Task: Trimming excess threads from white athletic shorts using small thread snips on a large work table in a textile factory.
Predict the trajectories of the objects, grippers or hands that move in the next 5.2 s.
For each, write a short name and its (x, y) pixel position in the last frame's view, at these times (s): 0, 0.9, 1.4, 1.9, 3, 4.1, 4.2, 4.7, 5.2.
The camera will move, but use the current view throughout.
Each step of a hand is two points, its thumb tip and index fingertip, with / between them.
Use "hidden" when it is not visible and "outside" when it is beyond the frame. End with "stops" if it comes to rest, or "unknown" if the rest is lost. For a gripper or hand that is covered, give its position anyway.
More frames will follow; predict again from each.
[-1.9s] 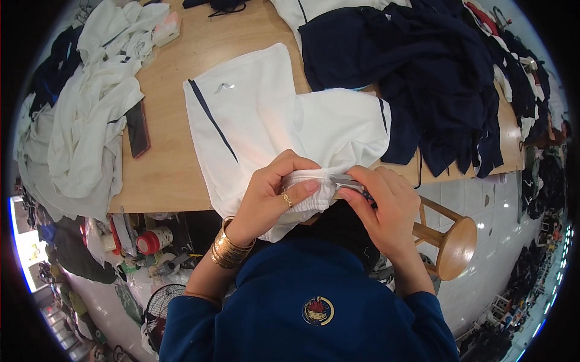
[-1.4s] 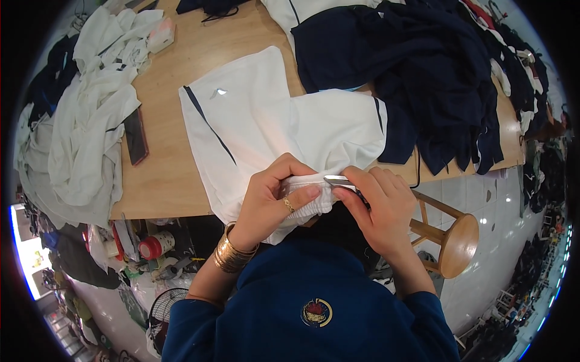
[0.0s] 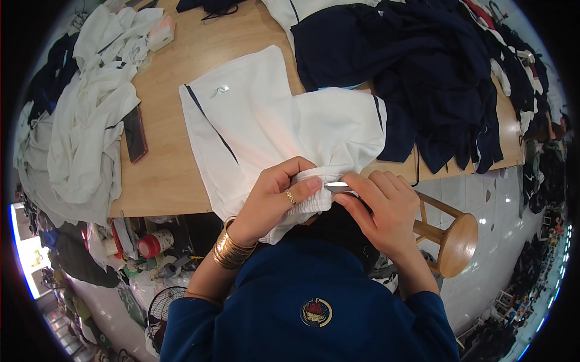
white athletic shorts with navy stripes: (279, 142) (273, 143) (258, 141) (258, 150) (264, 141) (268, 140) stops
blue-handled thread snips: (348, 189) (330, 188) (333, 153) (363, 138) (326, 192) (307, 199) (306, 200) (304, 199) (343, 180)
left hand: (315, 178)/(321, 180) (297, 179)/(301, 180) (274, 201)/(287, 173) (255, 168)/(273, 177) (299, 191)/(296, 173) (276, 177)/(274, 175) (276, 177)/(274, 175) (277, 178)/(275, 176) (269, 171)/(267, 168)
right hand: (340, 198)/(350, 179) (316, 186)/(314, 153) (333, 161)/(321, 133) (341, 161)/(332, 155) (312, 194)/(309, 176) (296, 208)/(307, 199) (296, 208)/(307, 199) (294, 207)/(305, 199) (334, 184)/(343, 163)

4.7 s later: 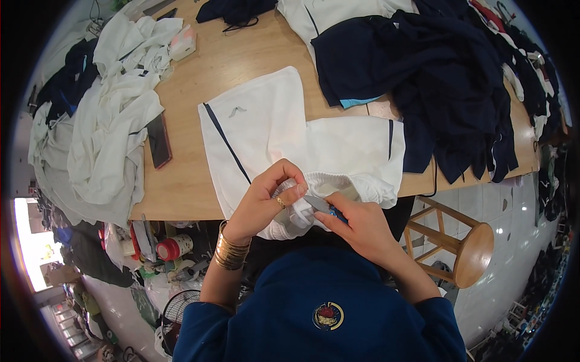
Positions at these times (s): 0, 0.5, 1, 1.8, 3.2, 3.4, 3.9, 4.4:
white athletic shorts with navy stripes: (294, 151) (296, 150) (330, 157) (326, 162) (326, 167) (323, 168) (324, 165) (325, 162)
blue-handled thread snips: (327, 208) (365, 191) (458, 123) (394, 167) (342, 174) (344, 173) (328, 172) (325, 170)
left hand: (303, 188)/(301, 185) (295, 181)/(293, 178) (206, 112)/(213, 113) (267, 127)/(279, 94) (310, 178)/(307, 164) (306, 170)/(302, 163) (299, 164)/(300, 163) (300, 164)/(300, 164)
right hand: (318, 216)/(328, 208) (356, 194)/(365, 174) (437, 133)/(437, 119) (380, 167)/(394, 151) (328, 175)/(330, 164) (330, 176)/(335, 164) (324, 179)/(333, 169) (322, 176)/(331, 166)

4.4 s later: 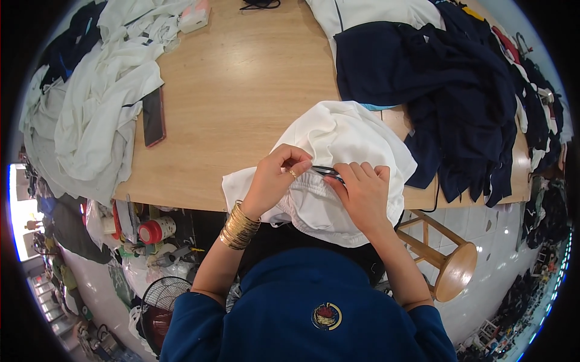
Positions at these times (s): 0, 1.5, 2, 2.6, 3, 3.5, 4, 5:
white athletic shorts with navy stripes: (332, 165) (335, 162) (335, 164) (338, 167) (337, 166) (309, 166) (329, 104) (308, 135)
blue-handled thread snips: (332, 173) (371, 210) (380, 206) (383, 196) (380, 193) (384, 184) (466, 123) (378, 196)
left hand: (306, 163)/(305, 162) (348, 154)/(345, 156) (353, 191)/(362, 178) (355, 179)/(350, 176) (354, 177)/(349, 174) (220, 121)/(228, 117) (200, 67)/(205, 62) (236, 71)/(232, 71)
right hand: (328, 178)/(339, 170) (362, 198)/(361, 180) (373, 199)/(378, 187) (373, 205)/(389, 190) (371, 201)/(389, 185) (375, 180)/(382, 173) (445, 117)/(451, 112) (375, 189)/(371, 177)

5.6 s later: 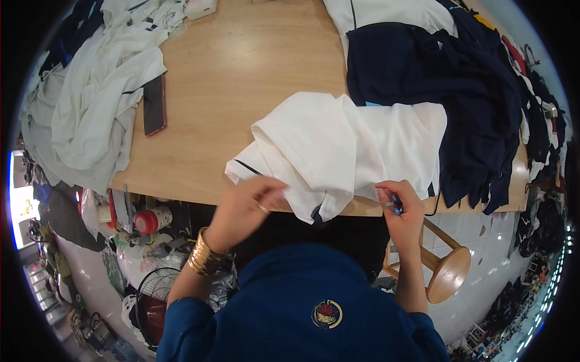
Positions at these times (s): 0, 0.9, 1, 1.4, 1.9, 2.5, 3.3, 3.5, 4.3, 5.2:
white athletic shorts with navy stripes: (343, 152) (341, 154) (341, 154) (339, 152) (338, 152) (343, 153) (352, 162) (352, 162) (345, 163) (345, 162)
blue-handled thread snips: (395, 205) (325, 194) (317, 181) (318, 174) (316, 183) (351, 206) (351, 184) (362, 186) (360, 169) (347, 174)
left hand: (282, 202)/(287, 192) (284, 142)/(282, 131) (282, 137)/(279, 130) (260, 126)/(260, 126) (222, 157)/(220, 152) (276, 145)/(291, 147) (301, 173)/(321, 184) (300, 174)/(320, 184) (296, 165)/(305, 151) (298, 165)/(312, 156)
right hand: (381, 198)/(381, 185) (321, 195)/(314, 182) (315, 185)/(309, 172) (311, 179)/(310, 168) (320, 177)/(319, 162) (344, 196)/(338, 184) (334, 193)/(349, 172) (334, 192)/(346, 166) (341, 179)/(355, 158) (335, 180)/(349, 168)

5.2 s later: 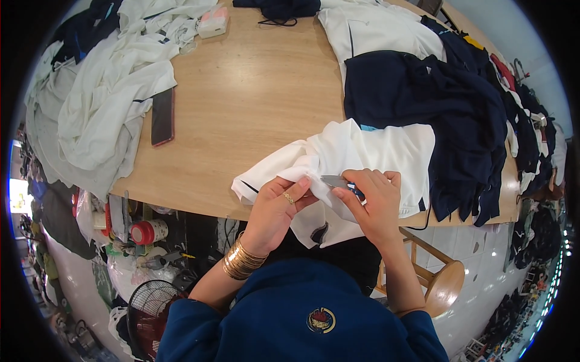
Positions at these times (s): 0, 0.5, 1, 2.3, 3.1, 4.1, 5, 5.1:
white athletic shorts with navy stripes: (343, 176) (343, 177) (343, 177) (346, 174) (352, 180) stops
blue-handled thread snips: (345, 186) (346, 186) (344, 187) (353, 203) (394, 174) (371, 207) (374, 194) (374, 194)
left hand: (302, 176)/(313, 170) (301, 176)/(315, 173) (303, 176)/(315, 173) (318, 185)/(328, 183) (319, 185)/(321, 170) (343, 165)/(351, 169) (347, 179)/(352, 174) (347, 179)/(352, 175)
right hand: (334, 190)/(347, 180) (335, 189)/(348, 180) (334, 191)/(348, 182) (331, 189)/(334, 180) (371, 168)/(364, 169) (360, 190)/(365, 179) (360, 199)/(378, 187) (360, 199)/(377, 187)

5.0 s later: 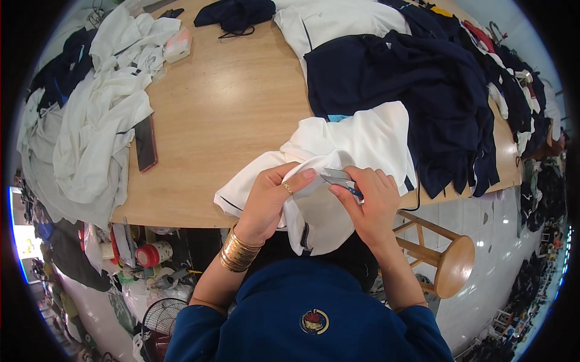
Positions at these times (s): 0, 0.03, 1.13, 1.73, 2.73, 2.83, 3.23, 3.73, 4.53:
white athletic shorts with navy stripes: (326, 170) (326, 170) (325, 169) (325, 169) (307, 160) (309, 159) (312, 159) (315, 161) (317, 163)
blue-handled thread snips: (343, 182) (343, 182) (347, 181) (339, 180) (369, 179) (358, 177) (316, 167) (379, 173) (395, 189)
left hand: (309, 171)/(318, 166) (309, 171)/(318, 166) (302, 169)/(313, 164) (305, 171)/(315, 166) (212, 180)/(204, 166) (225, 175)/(218, 163) (302, 214)/(308, 197) (260, 173)/(279, 165) (283, 203)/(281, 200)
right hand: (330, 189)/(346, 174) (329, 189)/(346, 174) (334, 186)/(348, 175) (328, 185)/(341, 172) (356, 178)/(355, 170) (345, 175)/(345, 166) (303, 177)/(305, 173) (351, 172)/(352, 170) (369, 184)/(370, 184)

